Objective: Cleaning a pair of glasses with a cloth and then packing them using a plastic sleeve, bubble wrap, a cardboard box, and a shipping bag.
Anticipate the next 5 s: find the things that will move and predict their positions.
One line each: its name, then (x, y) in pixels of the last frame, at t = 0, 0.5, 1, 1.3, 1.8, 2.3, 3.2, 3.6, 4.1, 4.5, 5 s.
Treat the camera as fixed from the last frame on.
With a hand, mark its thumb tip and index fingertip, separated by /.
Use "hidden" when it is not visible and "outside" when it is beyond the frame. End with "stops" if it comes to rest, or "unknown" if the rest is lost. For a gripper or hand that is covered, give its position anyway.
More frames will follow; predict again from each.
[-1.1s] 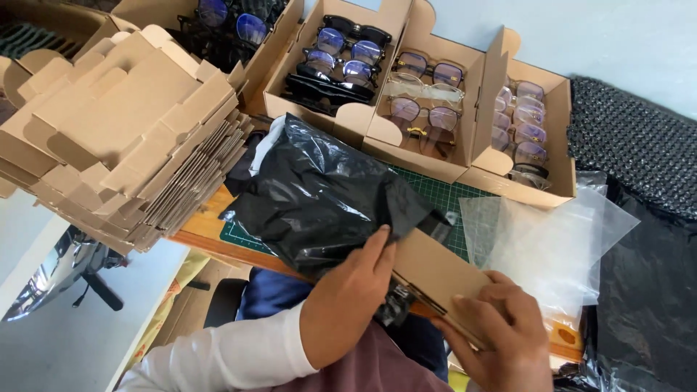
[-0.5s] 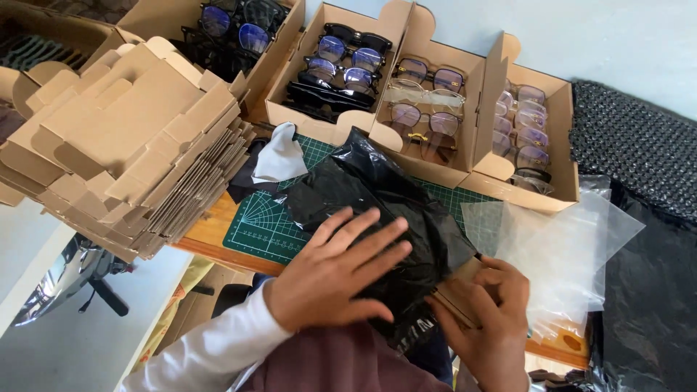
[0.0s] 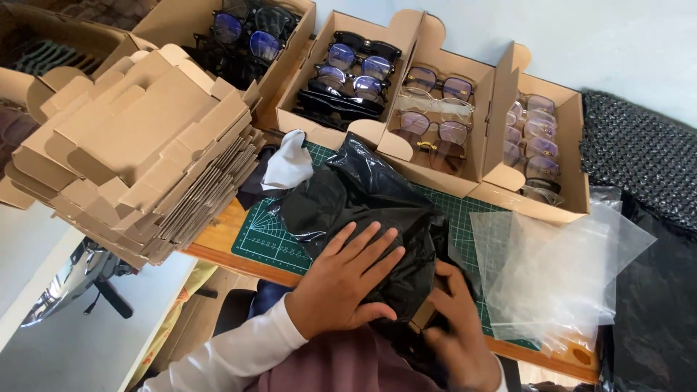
black plastic shipping bag: (376, 226) (373, 223) (376, 222) (385, 239) (392, 246) (380, 270) (369, 256) (373, 252) (372, 262) (427, 291) (465, 271)
left hand: (398, 321)/(404, 251) (404, 326)/(410, 250) (403, 313)/(416, 244) (351, 233)/(353, 219) (381, 284)/(376, 249) (329, 316)/(352, 244) (332, 237)/(287, 224) (338, 290)/(345, 217) (348, 298)/(352, 218) (411, 338)/(410, 244) (457, 329)/(434, 228)
right hand: (416, 314)/(399, 282) (411, 299)/(389, 289) (392, 345)/(380, 328) (401, 313)/(391, 296) (409, 329)/(409, 286) (395, 329)/(404, 274) (427, 259)/(432, 240) (427, 254)/(434, 243) (445, 285)/(430, 237) (468, 275)/(484, 257) (457, 288)/(486, 257)

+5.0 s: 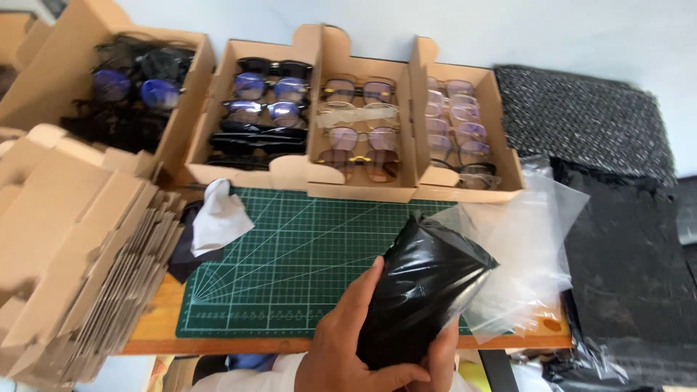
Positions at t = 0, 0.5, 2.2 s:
black plastic shipping bag: (419, 294) (523, 332) hidden
left hand: (424, 362)/(380, 254) (469, 383)/(463, 294) (425, 326)/(439, 316)
right hand: (415, 315)/(438, 271) (523, 366)/(529, 323) unknown

